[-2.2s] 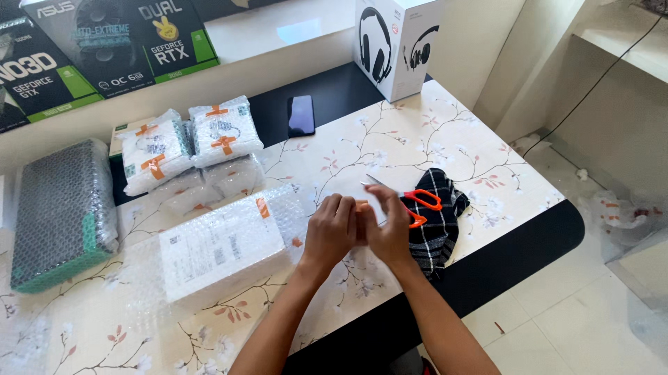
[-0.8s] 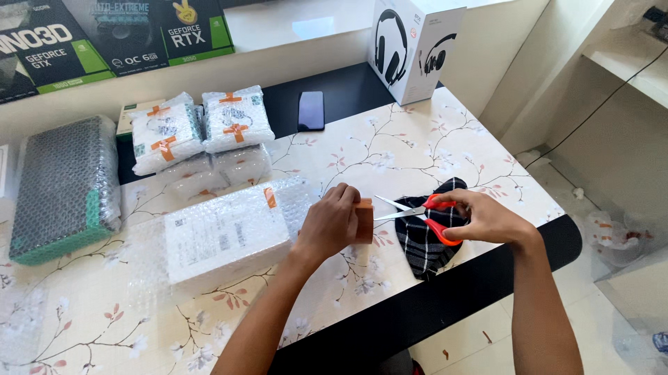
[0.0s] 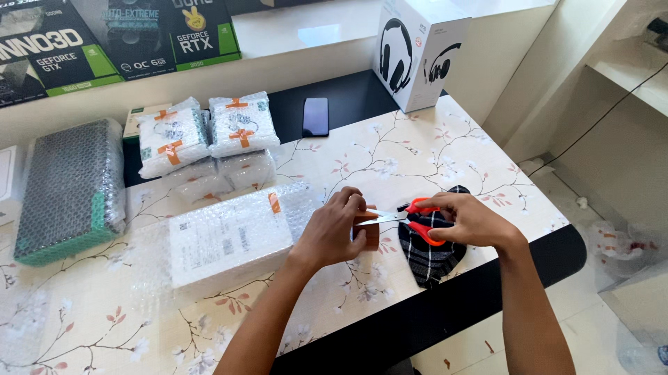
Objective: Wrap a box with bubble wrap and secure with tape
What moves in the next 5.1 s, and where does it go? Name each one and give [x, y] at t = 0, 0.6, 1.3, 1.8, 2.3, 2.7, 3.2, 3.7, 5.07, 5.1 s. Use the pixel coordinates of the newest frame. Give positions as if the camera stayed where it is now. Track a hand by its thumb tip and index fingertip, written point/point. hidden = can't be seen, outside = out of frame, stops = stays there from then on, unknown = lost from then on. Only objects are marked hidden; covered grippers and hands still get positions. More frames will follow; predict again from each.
brown packing tape roll: [367, 230] [368, 231] [370, 217] [373, 214] [355, 208] [339, 213] [348, 213] stops
orange-handled scissors: [405, 217] [407, 214] [400, 204] [392, 224] [396, 213] stops
bubble-wrapped black and green box: [71, 191] [71, 191] [71, 191] [71, 191] [71, 191] [71, 191] [71, 189] [90, 187] [336, 104] [337, 107]
small strip of brown tape: hidden hidden hidden hidden [303, 187] [110, 211] [74, 232] hidden [293, 174] [297, 177]
left hand: [364, 236]/[363, 214] [364, 240]/[364, 216] [359, 223]/[351, 200] [361, 220]/[353, 200] [304, 211]/[292, 188] [134, 231]/[113, 217] [97, 248]/[71, 241] [63, 253]/[9, 256] [317, 199]/[297, 175] [313, 203]/[294, 181]
right hand: [429, 237]/[411, 207] [427, 227]/[418, 212] [406, 222]/[410, 205] [395, 224]/[390, 219] [346, 230]/[338, 211] [319, 221]/[314, 203] [199, 248]/[198, 229] [80, 227]/[97, 209] [374, 130]/[378, 120] [373, 131]/[376, 122]

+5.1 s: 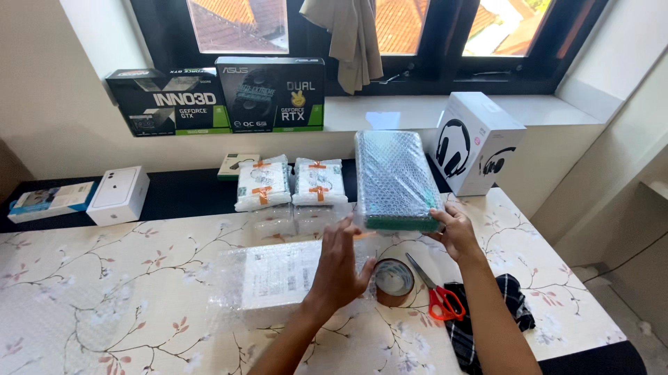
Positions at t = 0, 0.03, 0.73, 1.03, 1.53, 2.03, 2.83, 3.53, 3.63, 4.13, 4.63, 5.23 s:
bubble-wrapped black and green box: [396, 180] [396, 183] [381, 188] stops
small strip of brown tape: [358, 233] [361, 237] [349, 266] [371, 277] [325, 249] [255, 253] [249, 258] [259, 251] [259, 252] [255, 254] [257, 251] [251, 259]
left hand: [374, 260]/[362, 235] [371, 263]/[359, 240] [343, 285]/[345, 269] [364, 297]/[363, 279] [258, 268]/[253, 246] [255, 266]/[252, 260] [246, 258]/[248, 254] [254, 270]/[250, 256] [254, 270]/[250, 257] [252, 266]/[247, 260] [249, 261]/[246, 259] [249, 259]/[247, 257]
right hand: [429, 208]/[433, 200] [427, 209]/[430, 201] [421, 219]/[426, 211] [373, 277]/[371, 258] [327, 243]/[330, 236] [255, 245]/[251, 242] [249, 253]/[247, 247] [263, 244]/[261, 238] [263, 246]/[262, 239] [257, 248]/[256, 242] [258, 244]/[255, 238] [253, 251]/[250, 245]

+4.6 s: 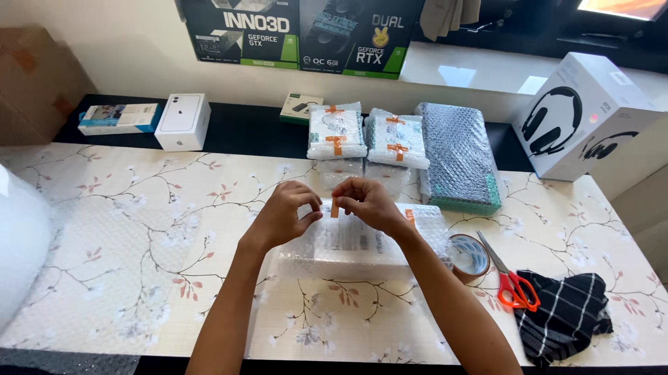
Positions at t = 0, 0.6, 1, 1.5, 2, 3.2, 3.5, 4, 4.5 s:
brown packing tape roll: [468, 258] [468, 258] [468, 258] [468, 258] [468, 258] [468, 258] [468, 258] [468, 258] [490, 247]
left hand: [321, 216]/[319, 214] [323, 214]/[321, 212] [321, 214]/[320, 212] [323, 220]/[322, 212] [325, 221]/[330, 215] [492, 344]/[495, 342] [473, 321]/[475, 323] [416, 281]/[395, 241] [473, 303]/[466, 278]
right hand: [334, 200]/[331, 194] [326, 206]/[324, 199] [325, 213]/[321, 202] [328, 207]/[325, 204] [362, 192]/[362, 180] [481, 200]/[485, 194] [482, 199]/[486, 188] [465, 221]/[461, 209] [509, 240]/[508, 229]

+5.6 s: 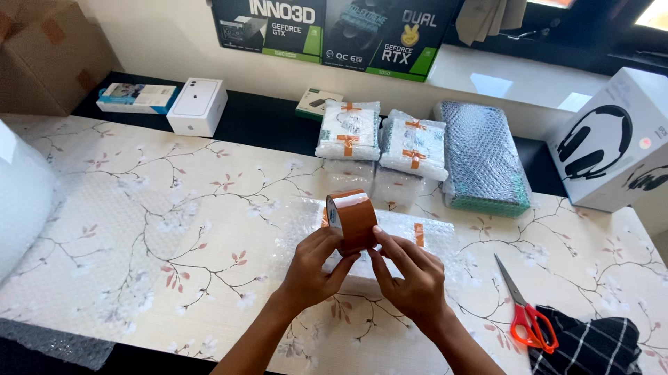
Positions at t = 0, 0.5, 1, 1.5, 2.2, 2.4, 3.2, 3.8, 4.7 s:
brown packing tape roll: [352, 221] [361, 224] [362, 224] [362, 225] [361, 229] [363, 229] [385, 235] [432, 247] [514, 344]
left hand: [357, 252]/[356, 243] [366, 256]/[362, 255] [373, 255]/[367, 257] [370, 257]/[365, 257] [369, 262]/[362, 260] [366, 260]/[360, 257] [376, 266]/[379, 259] [428, 228]/[433, 225] [512, 310]/[512, 312]
right hand: [374, 249]/[378, 231] [384, 248]/[386, 242] [387, 247]/[387, 242] [384, 247]/[384, 243] [390, 246]/[389, 249] [386, 250]/[388, 253] [409, 256]/[401, 259] [440, 226]/[434, 228] [527, 332]/[535, 326]

